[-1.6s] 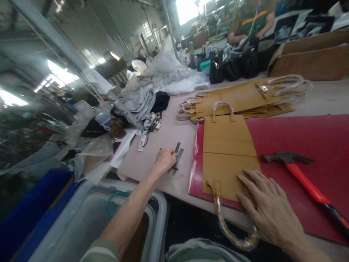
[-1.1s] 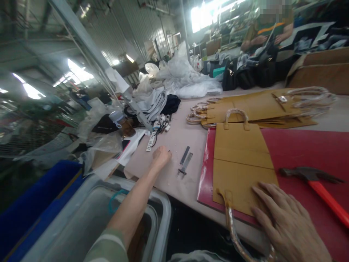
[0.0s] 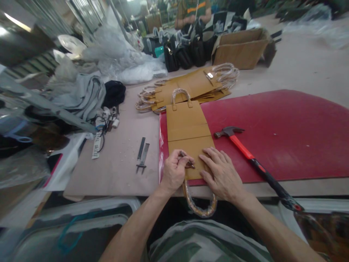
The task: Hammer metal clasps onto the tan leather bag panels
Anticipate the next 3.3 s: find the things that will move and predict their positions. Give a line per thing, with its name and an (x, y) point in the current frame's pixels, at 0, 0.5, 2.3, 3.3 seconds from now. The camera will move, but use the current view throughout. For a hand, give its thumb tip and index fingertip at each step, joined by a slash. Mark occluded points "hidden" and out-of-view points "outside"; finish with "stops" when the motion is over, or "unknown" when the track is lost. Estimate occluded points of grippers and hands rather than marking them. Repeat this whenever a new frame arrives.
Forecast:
claw hammer with red and black handle: (250, 157) (250, 157) hidden (266, 164)
thin metal hole punch: (187, 161) (190, 160) (192, 166) (197, 164)
left hand: (189, 154)/(186, 157) (190, 155)/(187, 157) (195, 165)/(198, 167) (195, 164)/(197, 166)

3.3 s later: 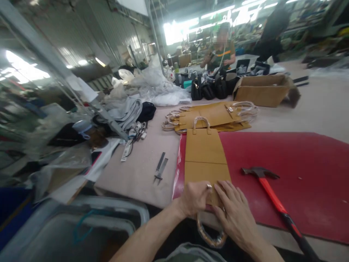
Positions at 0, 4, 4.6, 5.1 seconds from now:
tan leather bag panel with handles and metal clasp: hidden (216, 118) (200, 130) (195, 152)
thin metal hole punch: (209, 187) hidden (143, 160) (143, 160)
left hand: (207, 187)/(209, 191) (247, 140)/(246, 138) (235, 155)/(239, 153) (203, 214)/(204, 213)
right hand: (215, 202)/(213, 187) (242, 193)/(257, 186) (258, 193)/(268, 185) (254, 191)/(267, 181)

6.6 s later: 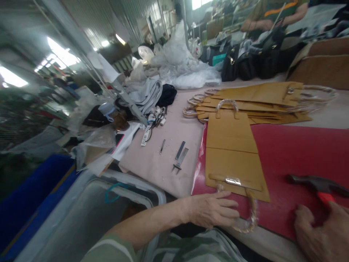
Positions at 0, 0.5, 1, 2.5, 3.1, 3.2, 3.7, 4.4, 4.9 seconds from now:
silver two-pronged punch tool: (181, 160) (181, 160) (183, 155) (199, 175) (199, 175) (201, 178) (203, 178) (207, 177) (210, 178)
left hand: (222, 223)/(232, 223) (195, 170)/(196, 170) (183, 164)/(179, 162) (207, 178)/(207, 174) (208, 178)/(208, 174) (209, 180)/(211, 176) (209, 179)/(212, 177) (214, 178)/(217, 176) (215, 179)/(220, 177)

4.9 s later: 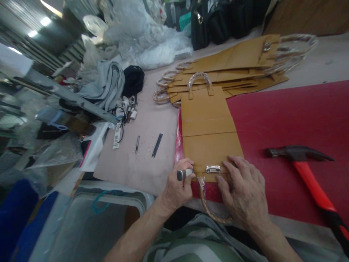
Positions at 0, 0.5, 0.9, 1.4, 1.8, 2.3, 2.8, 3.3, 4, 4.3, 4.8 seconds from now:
claw hammer with red and black handle: (319, 195) (319, 195) (319, 195) (290, 209) (245, 230) (331, 205) (311, 181) (316, 194) stops
silver two-pronged punch tool: (185, 173) (190, 170) (188, 166) (191, 162) (192, 164) (192, 162) (189, 168) (188, 166) (176, 165) (183, 164) (208, 175)
left hand: (191, 173)/(195, 170) (191, 172)/(196, 170) (190, 172)/(194, 169) (191, 172)/(194, 172) (191, 172)/(196, 170) (191, 172)/(195, 171) (191, 173)/(196, 171) (191, 172)/(194, 167) (186, 175)/(189, 170) (197, 175)/(198, 169) (221, 182)/(221, 178)
right hand: (221, 174)/(223, 162) (222, 175)/(223, 163) (254, 179)/(256, 166) unknown

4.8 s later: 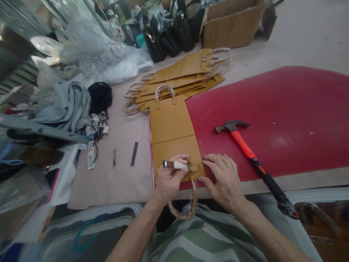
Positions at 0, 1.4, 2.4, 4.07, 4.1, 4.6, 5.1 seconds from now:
claw hammer with red and black handle: (250, 156) (250, 156) (250, 156) (248, 161) (248, 160) (333, 156) (265, 185)
silver two-pronged punch tool: (176, 165) (184, 161) (181, 159) (190, 166) (190, 167) (192, 164) (192, 168)
left hand: (187, 168)/(187, 164) (190, 167)/(192, 165) (189, 166)/(190, 163) (194, 171)/(197, 168) (194, 170)/(197, 167) (195, 172)/(198, 170) (194, 171)/(196, 172)
right hand: (202, 174)/(202, 164) (202, 174)/(201, 164) (210, 180)/(196, 176) (249, 171)/(252, 169) (247, 172)/(250, 170) (297, 172)/(294, 186) (281, 211)/(300, 213)

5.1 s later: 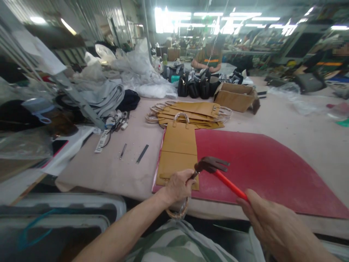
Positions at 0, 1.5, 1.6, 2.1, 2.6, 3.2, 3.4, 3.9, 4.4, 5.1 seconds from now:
claw hammer with red and black handle: (241, 194) (235, 180) stops
silver two-pronged punch tool: (194, 175) (128, 157) (126, 156) (128, 151) (132, 151) (130, 154) stops
left hand: (192, 180)/(194, 181) (135, 157)/(132, 160) (131, 159)/(129, 163) (127, 159)/(126, 162) (127, 157)/(126, 157) (187, 218)/(186, 205) (185, 218)/(187, 208) (176, 180)/(178, 179) (173, 178)/(175, 179) (168, 183)/(175, 182)
right hand: (247, 201)/(257, 210) (197, 184)/(196, 173) (197, 183)/(196, 172) (195, 183)/(196, 172) (195, 183)/(195, 171) (196, 183)/(195, 172) (196, 183)/(196, 172) (193, 176)/(192, 179) (197, 177)/(193, 181) (198, 182)/(194, 178)

